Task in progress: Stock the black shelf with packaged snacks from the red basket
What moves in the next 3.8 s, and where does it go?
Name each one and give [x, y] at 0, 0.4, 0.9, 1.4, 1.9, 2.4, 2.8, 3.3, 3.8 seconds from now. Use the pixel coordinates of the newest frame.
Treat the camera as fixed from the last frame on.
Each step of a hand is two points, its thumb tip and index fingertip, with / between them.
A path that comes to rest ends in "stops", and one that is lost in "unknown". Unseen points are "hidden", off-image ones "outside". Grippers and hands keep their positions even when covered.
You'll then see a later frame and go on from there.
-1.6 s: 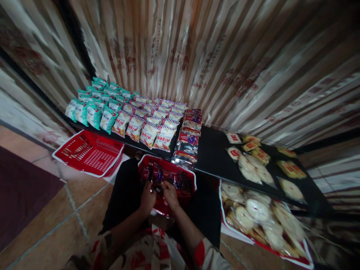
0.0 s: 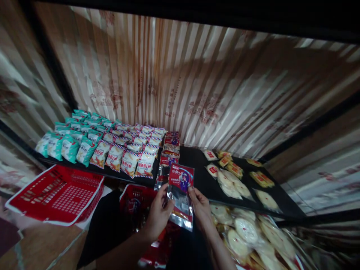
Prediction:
red and silver snack packet: [181, 195] [175, 164] [172, 156] stops
left hand: [173, 199]/[168, 185] [170, 170]/[167, 161] [168, 162]/[165, 155] [167, 163]/[166, 155] [168, 163]/[166, 156] [169, 169]/[169, 158] stops
right hand: [188, 187]/[185, 191] [182, 160]/[185, 155] [179, 156]/[178, 152] [174, 153]/[174, 149] [167, 148]/[167, 145] stops

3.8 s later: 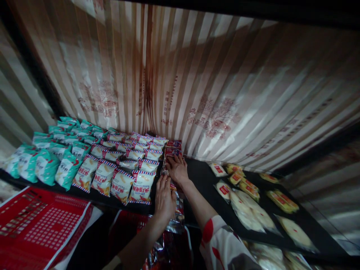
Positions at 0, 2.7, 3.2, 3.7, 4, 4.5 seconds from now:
red and silver snack packet: hidden [135, 252] outside outside outside outside
left hand: [170, 191]/[170, 177] [131, 242]/[132, 248] outside outside outside outside/[162, 263]
right hand: [167, 164]/[168, 158] [136, 263]/[137, 258] outside/[142, 265] outside outside outside

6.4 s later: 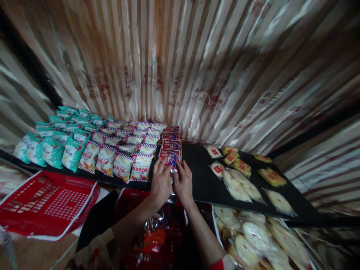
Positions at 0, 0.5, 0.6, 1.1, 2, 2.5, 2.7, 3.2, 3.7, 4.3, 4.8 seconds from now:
red and silver snack packet: [170, 165] [173, 157] [173, 157] [173, 156] hidden hidden hidden hidden hidden hidden hidden
left hand: [168, 173]/[174, 166] [178, 158]/[177, 148] [178, 157]/[176, 148] [178, 159]/[176, 149] [178, 160]/[177, 152] stops
right hand: [176, 172]/[177, 163] [177, 172]/[178, 164] [177, 172]/[179, 164] [181, 161]/[182, 154] [165, 138]/[167, 135] [166, 139]/[167, 136] [166, 139]/[167, 136] [165, 138]/[167, 135] stops

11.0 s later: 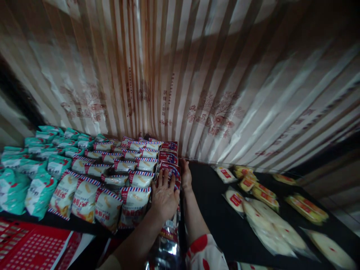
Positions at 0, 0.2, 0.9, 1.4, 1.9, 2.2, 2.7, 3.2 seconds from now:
red and silver snack packet: [169, 181] [170, 181] [167, 183] [170, 185] [169, 187] [168, 187] [169, 189] [166, 187]
left hand: [178, 190]/[175, 176] [178, 190]/[174, 176] [176, 189]/[171, 174] [176, 189]/[169, 174] [173, 189]/[168, 175] [171, 188]/[167, 173] [173, 190]/[169, 173] [175, 202]/[174, 193]
right hand: [188, 161]/[182, 157] [183, 162]/[183, 157] [165, 166]/[162, 164] [173, 173]/[166, 172] [170, 175]/[164, 173] [171, 176]/[162, 175] [170, 182]/[164, 175] [170, 182]/[165, 174]

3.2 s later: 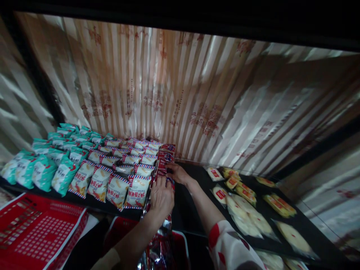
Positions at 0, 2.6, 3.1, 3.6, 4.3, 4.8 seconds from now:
red and silver snack packet: [164, 178] [157, 193] stops
red and silver snack packet: hidden hidden [135, 261] outside outside [172, 256]
right hand: [167, 175]/[163, 169] outside outside outside outside [183, 259]/[186, 241]

